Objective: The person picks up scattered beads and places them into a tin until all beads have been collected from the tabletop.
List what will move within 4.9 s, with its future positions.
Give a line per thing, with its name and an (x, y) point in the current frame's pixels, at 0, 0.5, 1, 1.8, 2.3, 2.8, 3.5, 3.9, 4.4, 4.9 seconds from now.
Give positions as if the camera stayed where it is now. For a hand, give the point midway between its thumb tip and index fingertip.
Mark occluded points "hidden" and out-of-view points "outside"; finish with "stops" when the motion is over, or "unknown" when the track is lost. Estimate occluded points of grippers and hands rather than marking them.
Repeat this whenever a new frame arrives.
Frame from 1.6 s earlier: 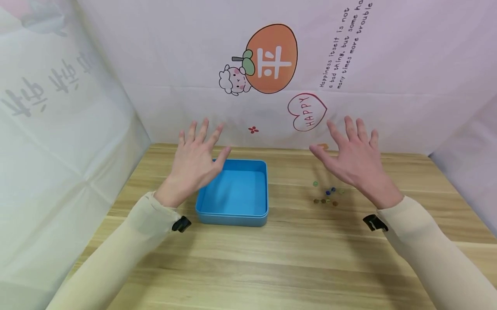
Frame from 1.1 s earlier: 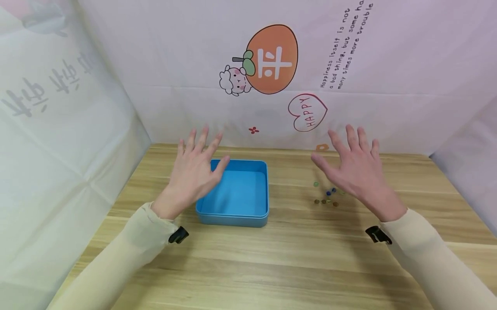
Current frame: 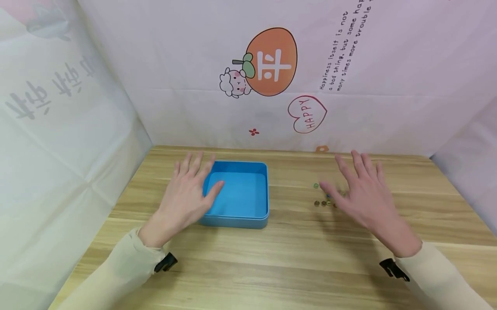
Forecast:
left hand: (224, 169) (220, 184) (212, 198) (211, 203) stops
right hand: (336, 170) (335, 183) (335, 198) (348, 202) (344, 203) stops

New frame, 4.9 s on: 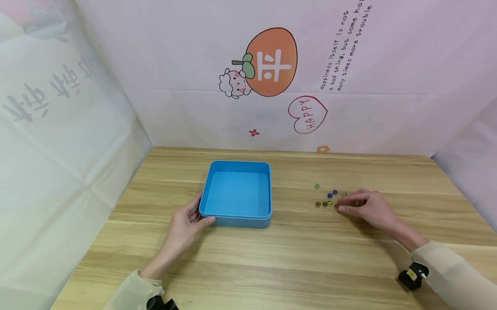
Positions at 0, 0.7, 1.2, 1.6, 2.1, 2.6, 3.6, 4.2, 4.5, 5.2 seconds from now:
brown glass bead: (336, 207) (336, 207) (336, 207) (334, 205) (316, 194) (291, 184) (244, 177) (232, 184) (229, 185) (227, 188)
right hand: (343, 205) (342, 206) (341, 207) (339, 205) (322, 194) (298, 184) (252, 178) (240, 183) (237, 184) (234, 187)

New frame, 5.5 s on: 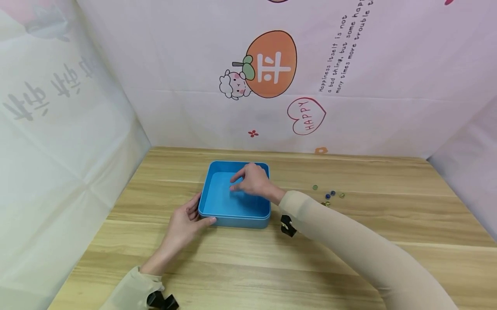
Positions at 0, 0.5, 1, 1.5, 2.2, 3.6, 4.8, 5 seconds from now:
right hand: (235, 185) (250, 186) (288, 198) (317, 203) (350, 196) stops

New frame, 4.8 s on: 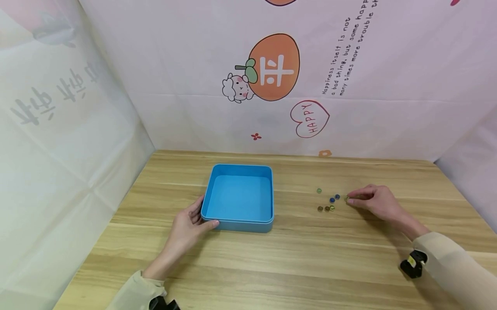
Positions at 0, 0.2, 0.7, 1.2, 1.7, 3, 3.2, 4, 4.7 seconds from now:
green glass bead: (347, 199) (348, 198) (342, 192) (328, 185) (312, 180) (250, 178) (243, 182) (233, 188) (243, 202)
right hand: (352, 198) (352, 198) (347, 192) (334, 186) (318, 180) (257, 179) (250, 183) (240, 187) (245, 178)

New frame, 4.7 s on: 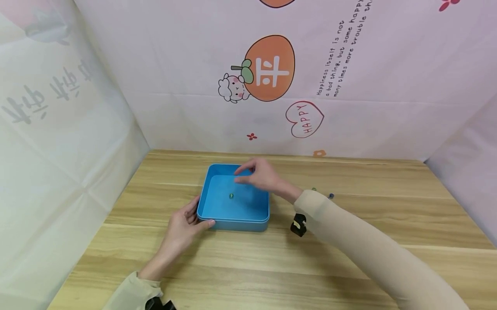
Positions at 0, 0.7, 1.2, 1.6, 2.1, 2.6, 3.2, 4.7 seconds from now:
right hand: (241, 177) (282, 184) (306, 188) (320, 190) (336, 189) (339, 190) (339, 193) (336, 195)

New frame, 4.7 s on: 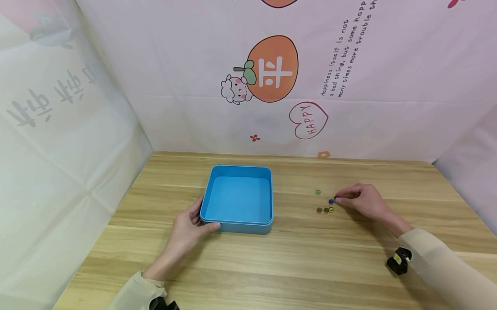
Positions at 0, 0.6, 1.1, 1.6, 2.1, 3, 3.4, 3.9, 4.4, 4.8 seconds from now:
blue glass bead: (335, 198) (334, 195) (325, 189) (311, 181) (292, 177) (251, 177) (236, 182) (233, 187) (235, 198) (235, 198)
right hand: (341, 198) (340, 196) (330, 190) (316, 183) (296, 179) (256, 178) (241, 182) (238, 187) (238, 185) (253, 183)

